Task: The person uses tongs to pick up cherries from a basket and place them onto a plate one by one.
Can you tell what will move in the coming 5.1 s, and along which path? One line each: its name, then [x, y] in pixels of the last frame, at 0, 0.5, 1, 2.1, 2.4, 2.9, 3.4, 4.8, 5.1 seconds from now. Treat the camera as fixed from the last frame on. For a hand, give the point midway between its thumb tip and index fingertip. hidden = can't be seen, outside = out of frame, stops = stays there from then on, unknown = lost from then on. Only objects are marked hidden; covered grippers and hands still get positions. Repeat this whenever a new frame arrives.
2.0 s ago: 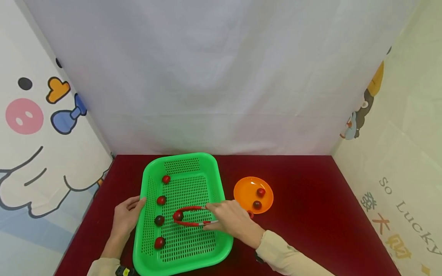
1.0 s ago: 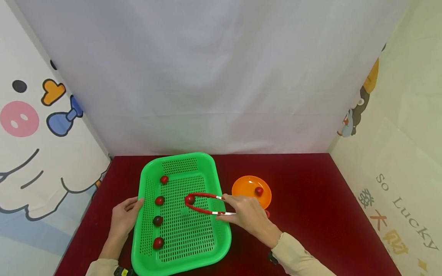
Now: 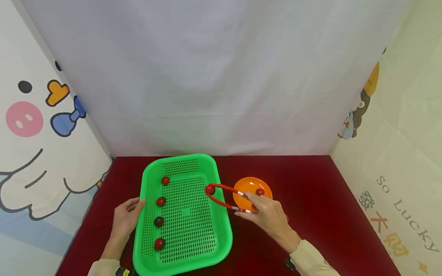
red kitchen tongs: [238, 200] [251, 198] [261, 201] [272, 211] [272, 213] [272, 212] [272, 210] [267, 200] [266, 197]
red cherry: [210, 189] [224, 185] [235, 186] [248, 197] [250, 199] stops
right hand: [236, 201] [249, 200] [258, 202] [268, 210] [268, 211] [268, 211] [266, 208] [262, 199] [260, 196]

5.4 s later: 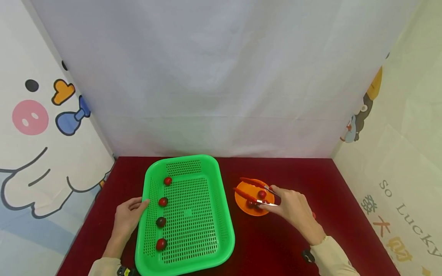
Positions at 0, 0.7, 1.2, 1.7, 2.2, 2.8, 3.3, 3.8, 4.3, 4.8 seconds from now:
red kitchen tongs: [264, 195] [246, 193] [232, 197] [219, 204] [210, 211] [199, 221] [191, 230] [188, 236] stops
right hand: [260, 195] [244, 197] [231, 201] [219, 204] [210, 210] [201, 220] [194, 228] [190, 234] stops

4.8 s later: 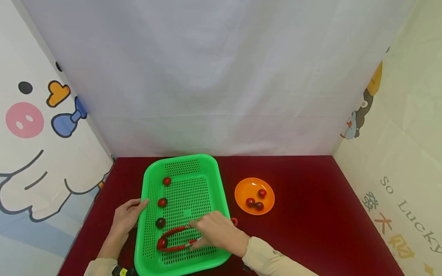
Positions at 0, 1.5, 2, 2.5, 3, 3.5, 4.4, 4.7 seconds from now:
red kitchen tongs: [188, 236] [208, 216] [216, 209] [224, 202] [237, 195] [249, 193] [264, 199] [265, 202]
red cherry: [162, 243] [180, 215] [188, 206] [197, 195] [210, 185] [223, 181] [238, 184] [240, 188]
right hand: [191, 234] [209, 215] [217, 210] [226, 203] [237, 197] [248, 197] [260, 200] [261, 201]

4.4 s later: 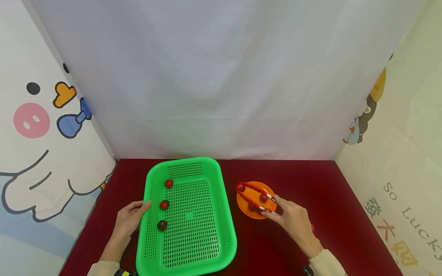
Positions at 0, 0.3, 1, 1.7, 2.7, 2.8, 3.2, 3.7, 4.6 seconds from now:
red kitchen tongs: [266, 202] [267, 206] [269, 210] [268, 210] [264, 200] [263, 200] [260, 195] [250, 193] [232, 195]
red cherry: [240, 187] [243, 192] [245, 198] stops
right hand: [262, 203] [263, 205] [264, 209] [263, 210] [260, 201] [260, 199] [256, 196] [246, 193] [230, 198]

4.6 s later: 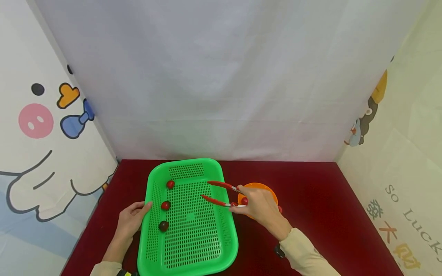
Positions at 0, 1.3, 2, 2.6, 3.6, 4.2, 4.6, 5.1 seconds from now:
red kitchen tongs: [233, 196] [207, 209] [195, 216] [190, 220] [186, 220] [190, 215] [195, 213] [202, 210]
dark purple cherry: [164, 226] [164, 226] [164, 226] [164, 226] [164, 227] [167, 220] [171, 216] [178, 211]
right hand: [231, 199] [206, 209] [197, 215] [193, 220] [191, 221] [191, 215] [197, 213] [202, 209]

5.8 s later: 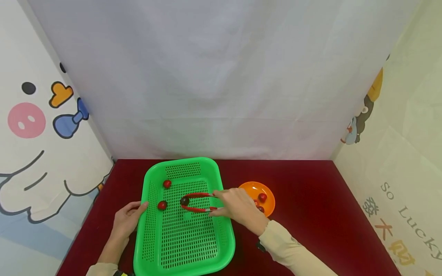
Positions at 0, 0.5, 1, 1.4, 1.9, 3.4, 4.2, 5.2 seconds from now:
red kitchen tongs: [210, 202] [220, 198] [229, 194] [238, 192] [248, 191] [273, 200] stops
dark purple cherry: [184, 201] [193, 193] [202, 185] [211, 182] [223, 178] [251, 188] [255, 192] [255, 192]
right hand: [210, 203] [219, 199] [228, 195] [236, 193] [247, 191] [268, 200] [272, 203] [272, 203]

